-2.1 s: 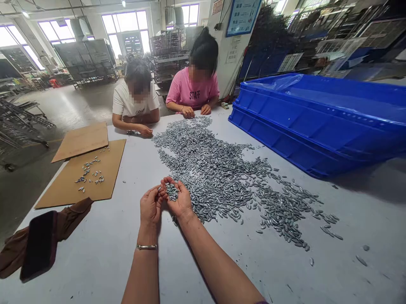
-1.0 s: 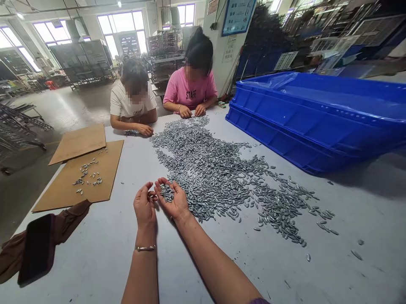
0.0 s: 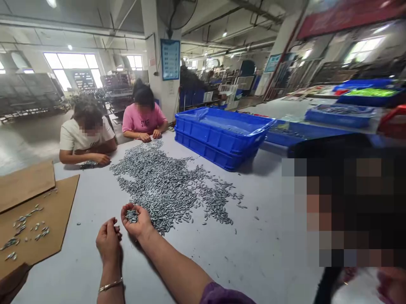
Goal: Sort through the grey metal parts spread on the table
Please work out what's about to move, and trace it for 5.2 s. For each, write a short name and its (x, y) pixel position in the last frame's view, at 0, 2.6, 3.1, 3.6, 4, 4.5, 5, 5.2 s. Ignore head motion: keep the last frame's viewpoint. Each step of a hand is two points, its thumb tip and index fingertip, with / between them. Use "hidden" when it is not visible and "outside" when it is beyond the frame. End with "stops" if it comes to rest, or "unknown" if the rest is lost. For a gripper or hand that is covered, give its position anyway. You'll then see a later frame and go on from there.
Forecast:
left hand: (113, 221)/(116, 221) (125, 236)/(125, 236) (124, 237)/(125, 236) (127, 243)/(129, 239) (123, 252)/(127, 247) (114, 242)/(118, 240) stops

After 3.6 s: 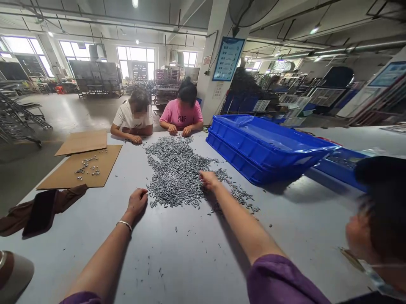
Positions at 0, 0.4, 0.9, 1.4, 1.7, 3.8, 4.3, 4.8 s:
handful of grey metal parts: hidden hidden hidden (185, 188) (181, 188) (129, 200) (125, 197) (127, 196)
left hand: (147, 194)/(148, 194) (143, 199)/(146, 197) (139, 190)/(141, 191) (139, 189)/(140, 190) (139, 189)/(140, 190) (129, 193)/(129, 191) (122, 192)/(123, 188) (122, 188)/(126, 182)

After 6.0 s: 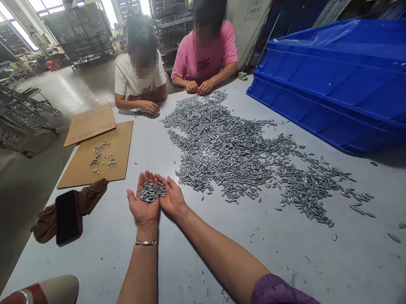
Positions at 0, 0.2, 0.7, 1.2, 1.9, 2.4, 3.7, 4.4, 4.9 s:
handful of grey metal parts: (151, 193) (151, 192) (152, 193) (157, 194) (156, 195) (158, 194) (167, 184) (160, 193) (161, 189)
left hand: (129, 188)/(141, 175) (128, 188)/(141, 175) (127, 191)/(142, 175) (128, 195)/(139, 175) (139, 198)/(135, 176) (129, 194)/(134, 180) (165, 187)/(165, 182) (153, 185)/(151, 185) (154, 186)/(154, 186)
right hand: (166, 177)/(157, 176) (167, 176)/(157, 175) (163, 179)/(154, 177) (162, 180)/(152, 178) (160, 182)/(151, 180) (161, 182)/(152, 179) (170, 174)/(161, 170) (153, 184)/(155, 185) (154, 185)/(156, 187)

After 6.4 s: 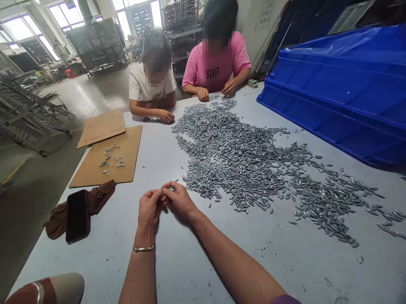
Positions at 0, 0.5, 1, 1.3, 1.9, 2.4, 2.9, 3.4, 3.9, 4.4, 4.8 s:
left hand: (163, 190)/(161, 193) (164, 190)/(162, 193) (162, 192)/(162, 195) (162, 192)/(162, 195) (162, 192)/(161, 197) (162, 190)/(161, 193) (162, 191)/(162, 195) (162, 190)/(162, 194) (162, 189)/(159, 190) (162, 189)/(159, 185) (160, 189)/(160, 187)

